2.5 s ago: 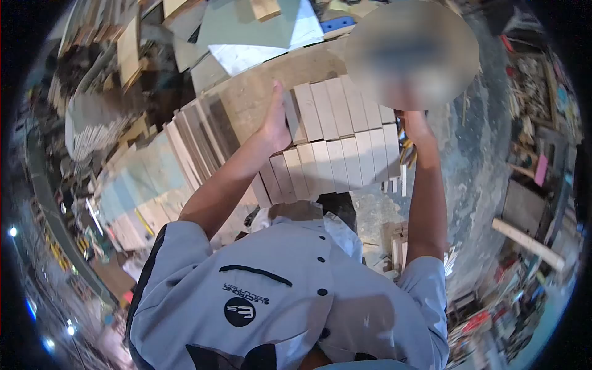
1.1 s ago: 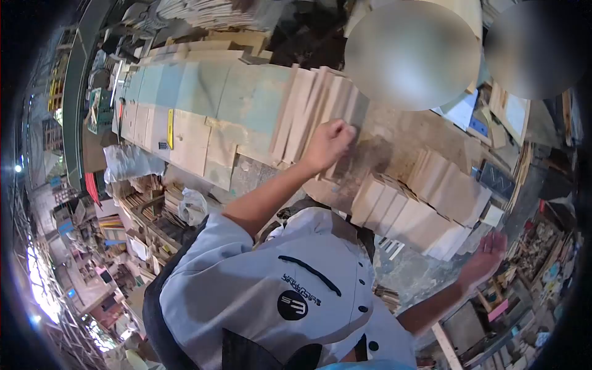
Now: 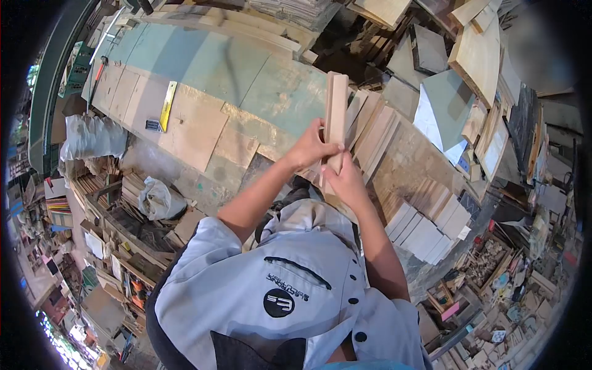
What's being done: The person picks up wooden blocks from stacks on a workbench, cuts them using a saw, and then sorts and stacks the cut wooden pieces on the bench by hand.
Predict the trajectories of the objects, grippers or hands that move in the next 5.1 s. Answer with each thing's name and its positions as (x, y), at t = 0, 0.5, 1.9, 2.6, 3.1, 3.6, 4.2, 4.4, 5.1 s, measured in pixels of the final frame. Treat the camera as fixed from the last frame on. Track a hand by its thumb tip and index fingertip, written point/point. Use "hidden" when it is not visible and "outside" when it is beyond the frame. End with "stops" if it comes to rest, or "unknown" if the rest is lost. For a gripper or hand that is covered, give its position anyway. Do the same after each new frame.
bundle of wooden strips: (335, 125) (382, 152) (370, 224) (165, 205) (100, 225) (69, 178) (62, 144) (58, 131) (153, 37)
left hand: (342, 145)/(330, 128) (350, 141)/(348, 133) (321, 250)/(320, 220) (137, 245)/(139, 222) (74, 236)/(66, 222) (45, 178)/(47, 171) (43, 133)/(46, 129) (46, 123)/(47, 121) (95, 71)/(97, 69)
right hand: (327, 165)/(341, 142) (363, 188)/(376, 170) (338, 301)/(352, 269) (169, 252)/(165, 229) (105, 259)/(108, 236) (70, 197)/(75, 183) (54, 161)/(62, 150) (53, 151)/(52, 134) (132, 43)/(133, 31)

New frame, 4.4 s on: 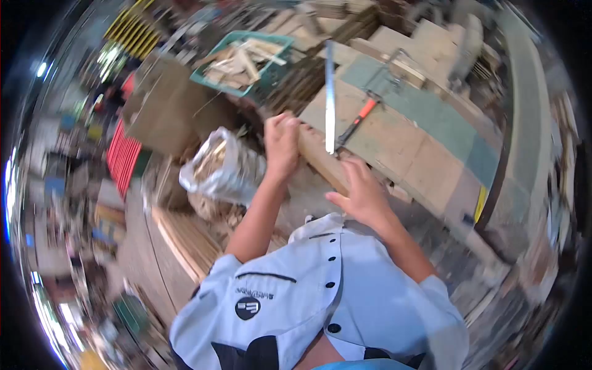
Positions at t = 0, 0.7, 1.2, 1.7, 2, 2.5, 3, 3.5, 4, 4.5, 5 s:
bundle of wooden strips: (321, 157) (452, 113) (455, 116) (461, 115) (463, 116) (452, 111) (457, 110) (447, 110) stops
radial saw head with guard and handle: (467, 48) (467, 48) (467, 48) (467, 48) (467, 48) (467, 48) (465, 72) (463, 69) (461, 73) (460, 82) (463, 67)
left hand: (293, 120)/(287, 116) (393, 111)/(393, 109) (433, 107)/(435, 98) (440, 106)/(440, 101) (441, 106)/(441, 99) (479, 111)/(478, 101) (490, 117)/(486, 109) (486, 136)/(485, 126) (483, 146)/(482, 138) (479, 162)/(480, 151) (487, 129)/(485, 121)
right hand: (333, 194)/(345, 162) (454, 121)/(456, 109) (455, 125)/(456, 112) (463, 123)/(463, 111) (459, 122)/(466, 116) (456, 121)/(467, 114) (456, 114)/(469, 111) (448, 116)/(458, 107) (445, 111)/(454, 100) (439, 101)/(446, 89) (451, 111)/(459, 100)

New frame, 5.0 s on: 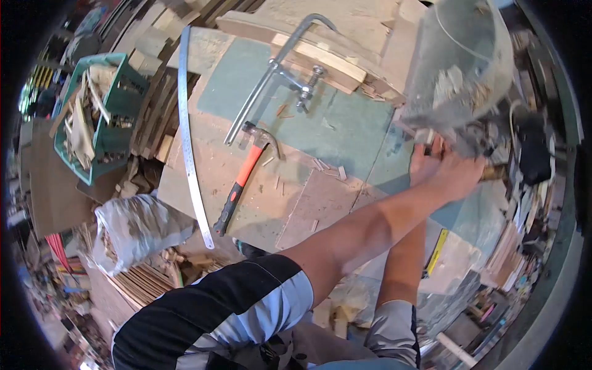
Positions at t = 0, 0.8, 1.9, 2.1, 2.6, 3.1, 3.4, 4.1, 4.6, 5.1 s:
bundle of wooden strips: (403, 122) (427, 137) (427, 138) (430, 138) (425, 138) (406, 131) (401, 114) stops
left hand: (473, 185)/(474, 168) (385, 124)/(386, 113) (382, 162)/(394, 139) (381, 190)/(386, 174) (394, 124)/(394, 109) (380, 110)/(373, 108) (367, 92)/(362, 98) (382, 122)/(386, 107) (385, 125)/(388, 107) (384, 107)/(391, 100)
right hand: (411, 128)/(430, 111) (421, 141)/(440, 137) (422, 142)/(441, 137) (422, 143)/(442, 138) (450, 165)/(460, 161) (446, 153)/(444, 153) (439, 136)/(435, 143) (439, 147)/(437, 143) (440, 151)/(439, 144) (437, 141)/(436, 141)

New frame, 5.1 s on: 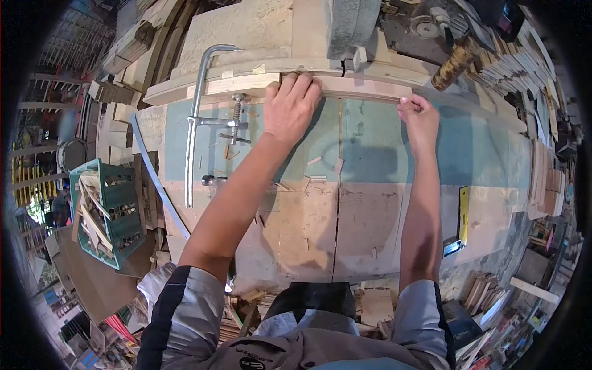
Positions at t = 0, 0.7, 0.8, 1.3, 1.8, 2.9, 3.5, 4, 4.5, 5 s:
bundle of wooden strips: (350, 88) (346, 88) (344, 87) (331, 86) (334, 84) (378, 92) stops
radial saw head with guard and handle: (353, 26) (356, 26) (357, 24) (371, 20) (384, 44) (363, 16) (354, 18) stops
short cut wooden blocks: hidden hidden hidden hidden hidden (310, 93) (306, 99) (301, 134) (326, 152) (387, 151)
left hand: (317, 96)/(317, 84) (315, 97)/(314, 85) (311, 94)/(310, 90) (310, 94)/(309, 90) (310, 95)/(309, 90) (322, 120)/(317, 93) (341, 189)/(347, 164) (307, 197)/(315, 176) (306, 198)/(309, 189) (331, 123)/(324, 118)
right hand: (402, 97)/(404, 96) (491, 54)/(455, 36) (488, 51)/(451, 38) (511, 110)/(467, 88) (512, 182)/(475, 146) (484, 87)/(459, 69) (314, 113)/(312, 97) (316, 135)/(317, 119) (338, 165)/(328, 143) (425, 129)/(439, 113)

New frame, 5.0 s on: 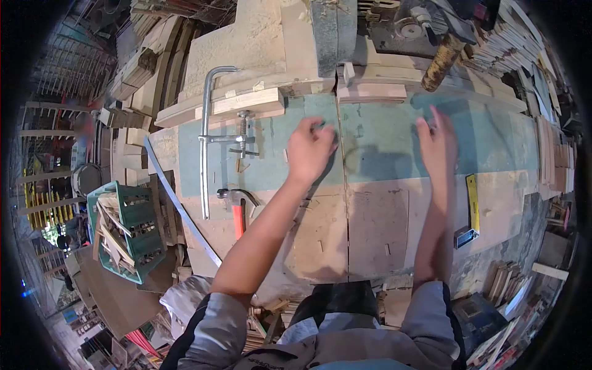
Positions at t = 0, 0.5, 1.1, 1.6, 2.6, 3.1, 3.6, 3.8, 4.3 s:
bundle of wooden strips: (372, 93) (352, 95) (312, 94) (320, 94) (318, 96) (319, 97) (313, 97) (309, 98) (301, 100)
radial saw head with guard and handle: (335, 35) (335, 35) (335, 35) (335, 35) (335, 35) (335, 35) (336, 27) (335, 24) (343, 46)
short cut wooden blocks: (392, 148) (440, 144) stops
left hand: (330, 128)/(324, 124) (326, 102)/(328, 109) (305, 114)/(294, 104) (311, 104)/(308, 98) (314, 106)/(307, 98) (311, 103)/(306, 102) (310, 104)/(304, 99) (308, 104)/(303, 100) (305, 103)/(302, 102)
right hand: (421, 122)/(433, 105) (386, 95)/(384, 92) (344, 105)/(351, 93) (350, 109)/(349, 93) (351, 100)/(356, 95) (368, 98)/(369, 86) (473, 47)/(434, 42) (483, 69)/(445, 60) (507, 152)/(470, 125)

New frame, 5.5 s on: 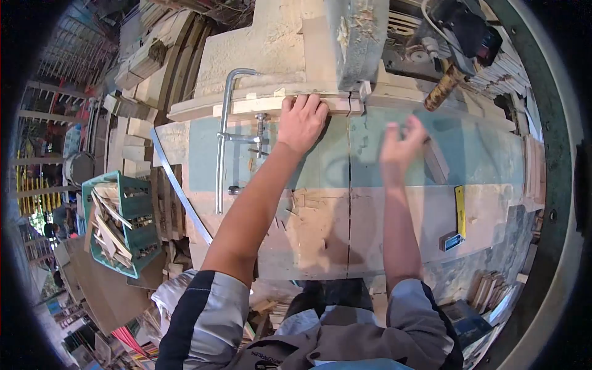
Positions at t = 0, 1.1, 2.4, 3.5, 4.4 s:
bundle of wooden strips: (333, 105) (311, 112) (311, 112) (333, 104) (339, 364)
small wood offcuts: (357, 106) (358, 221) (195, 339) hidden hidden
left hand: (323, 113)/(321, 110) (312, 210)/(305, 207) (186, 334)/(187, 334) (240, 324)/(242, 325) (340, 344)/(349, 342)
right hand: (389, 124)/(410, 114) (358, 212)/(366, 195) (220, 369)/(205, 353) (339, 104)/(354, 106) (331, 361)/(354, 358)

